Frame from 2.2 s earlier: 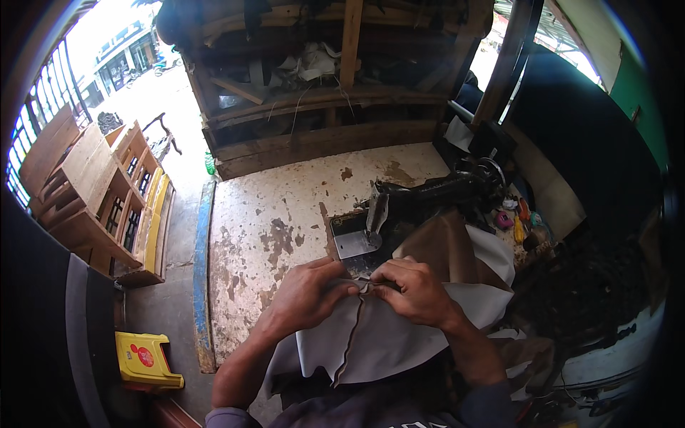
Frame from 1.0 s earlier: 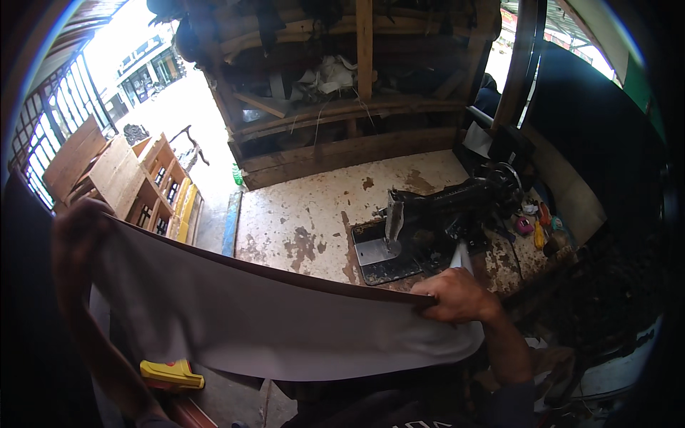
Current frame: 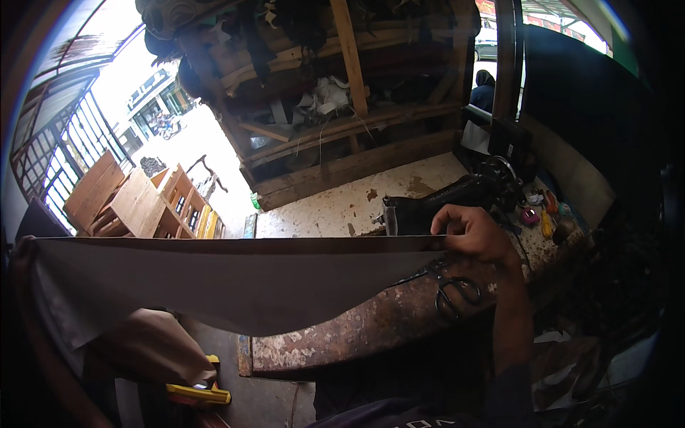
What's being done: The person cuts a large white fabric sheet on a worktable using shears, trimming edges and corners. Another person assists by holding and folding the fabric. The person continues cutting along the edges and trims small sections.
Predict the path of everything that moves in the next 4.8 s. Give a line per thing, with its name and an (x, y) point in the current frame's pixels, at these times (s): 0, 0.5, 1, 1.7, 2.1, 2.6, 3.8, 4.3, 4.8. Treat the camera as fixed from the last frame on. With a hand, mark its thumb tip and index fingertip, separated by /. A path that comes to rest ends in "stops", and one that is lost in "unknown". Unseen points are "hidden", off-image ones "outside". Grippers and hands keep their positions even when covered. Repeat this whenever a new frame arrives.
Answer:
large white fabric sheet with brown reverse: (225, 284) (271, 270) (301, 310) (297, 315) (289, 318) (300, 313) (318, 326) (307, 310) (318, 305)
right hand: (433, 242)/(433, 235) (421, 259)/(419, 249) (413, 306)/(418, 289) (366, 334)/(361, 308) (391, 334)/(392, 305) (393, 337)/(393, 306) (344, 325)/(346, 299) (340, 327)/(344, 300) (336, 348)/(341, 320)

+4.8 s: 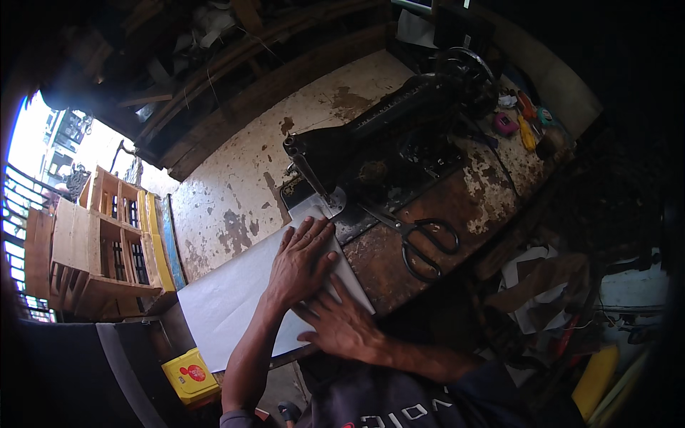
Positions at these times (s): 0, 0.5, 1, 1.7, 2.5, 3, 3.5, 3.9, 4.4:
large white fabric sheet with brown reverse: (259, 294) (254, 297) (258, 300) (265, 302) (272, 292) stops
black-handled shears: (412, 235) (412, 235) (412, 235) (412, 235) (418, 322) (398, 352) (390, 337) (391, 341) (385, 332)
left hand: (335, 257)/(329, 224) (348, 262)/(339, 225) (347, 254)/(339, 220) (354, 248)/(333, 211) (355, 273)/(338, 240) unknown
right hand: (298, 336)/(293, 299) (322, 314)/(325, 284) (346, 316)/(350, 282) (377, 343)/(379, 316) (421, 356)/(415, 316) (423, 361)/(381, 360) (423, 342)/(371, 343) (423, 351)/(375, 348) (419, 340)/(372, 337)

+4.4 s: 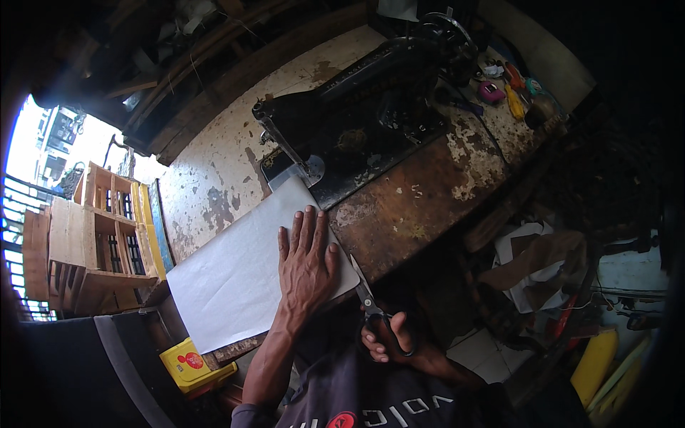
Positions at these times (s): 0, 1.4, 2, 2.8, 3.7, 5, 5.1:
large white fabric sheet with brown reverse: (255, 270) (257, 276) (258, 280) (258, 285) (259, 297) (259, 303) (260, 305)
black-handled shears: (370, 306) (365, 310) (366, 315) (364, 309) (361, 322) (362, 315) (361, 312)
left hand: (333, 248)/(320, 213) (337, 265)/(325, 228) (338, 266)/(325, 229) (338, 267)/(325, 230) (337, 267)/(325, 230) (340, 275)/(331, 237) (341, 278)/(332, 239)
right hand: (406, 315)/(359, 313) (397, 327)/(358, 317) (396, 331)/(358, 317) (394, 324)/(352, 339) (390, 337)/(351, 320) (395, 326)/(348, 322) (396, 322)/(347, 325)

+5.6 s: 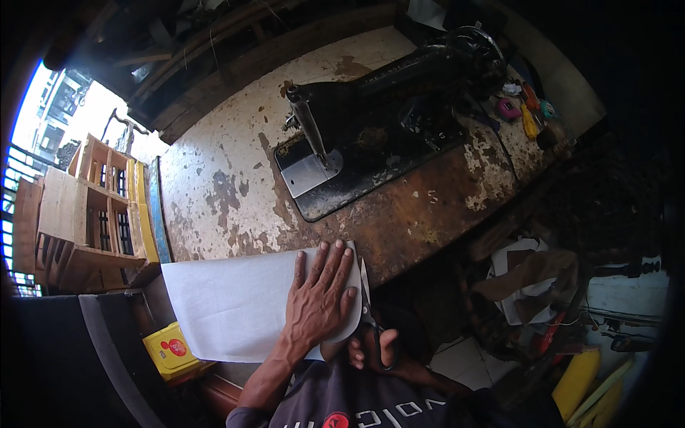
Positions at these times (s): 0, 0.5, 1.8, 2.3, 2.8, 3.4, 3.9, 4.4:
large white fabric sheet with brown reverse: (260, 304) (258, 305) (247, 304) (234, 315) (267, 313) (203, 334) (301, 325) (570, 300)
black-handled shears: (369, 316) (367, 306) (447, 211) (448, 197) stops
left hand: (350, 289)/(346, 249) (350, 285)/(345, 246) (355, 281)/(346, 248) (360, 273)/(345, 260) (214, 298)/(203, 298) (156, 349)/(168, 362) (309, 388)/(240, 322) (295, 353)/(291, 309)
right hand: (398, 332)/(349, 322) (398, 322)/(350, 320) (444, 228)/(458, 200) (366, 282)/(364, 246) (407, 246)/(397, 230) (285, 338)/(266, 318) (306, 302)/(305, 241) unknown

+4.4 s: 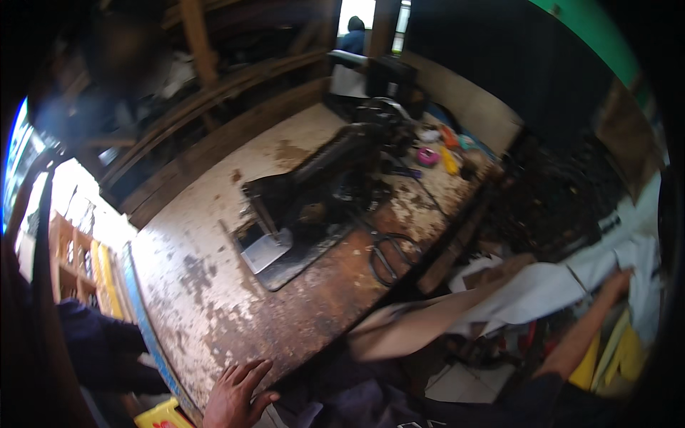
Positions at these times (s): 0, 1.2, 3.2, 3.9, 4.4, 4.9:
large white fabric sheet with brown reverse: (541, 294) (464, 312) stops
long white and brown fabric strip with black trim: hidden (191, 344) (175, 349) (192, 311) (172, 336) (174, 334)
left hand: (285, 402)/(272, 366) (211, 426)/(194, 410) (148, 410)/(156, 408) (146, 337)/(144, 324) (211, 382)/(193, 372) (292, 365)/(281, 351)
right hand: (622, 264)/(631, 265) (226, 356)/(187, 352) outside (257, 368)/(253, 346) (294, 341)/(289, 331) (314, 367)/(293, 348)

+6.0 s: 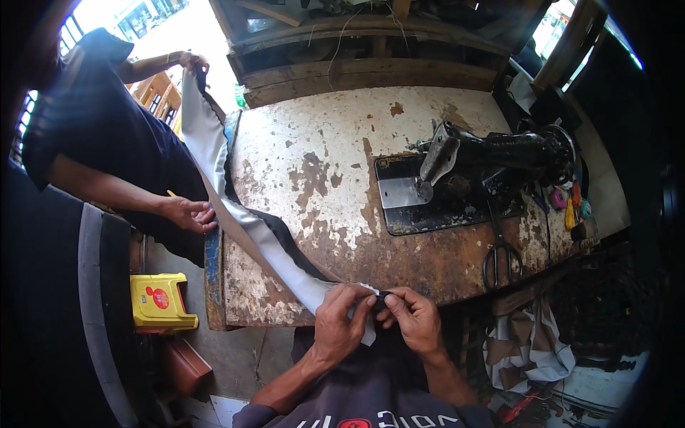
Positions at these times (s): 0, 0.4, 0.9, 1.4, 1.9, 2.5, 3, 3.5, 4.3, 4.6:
black-handled shears: (500, 250) (500, 250) (500, 250) (500, 250) (500, 250) (500, 250) (500, 250) (540, 233) (399, 304) (400, 301)
long white and brown fabric strip with black trim: (248, 230) (258, 220) (255, 225) (261, 222) (265, 222) (276, 223) (299, 236) (296, 226) stops
left hand: (372, 300)/(368, 292) (392, 303)/(391, 294) (388, 306)/(388, 294) (389, 304)/(389, 290) (408, 312)/(407, 294) (361, 281)/(370, 258) (387, 260)/(381, 248) (383, 272)/(385, 251) (385, 281)/(375, 246) (385, 283)/(376, 245)
right hand: (389, 297)/(383, 294) (499, 269)/(506, 251) (436, 298)/(445, 273) (416, 307)/(419, 302) (421, 306)/(419, 301) (463, 321)/(458, 319) (505, 242)/(515, 229) (532, 248)/(537, 236) (387, 271)/(390, 281) (389, 269)/(391, 280)

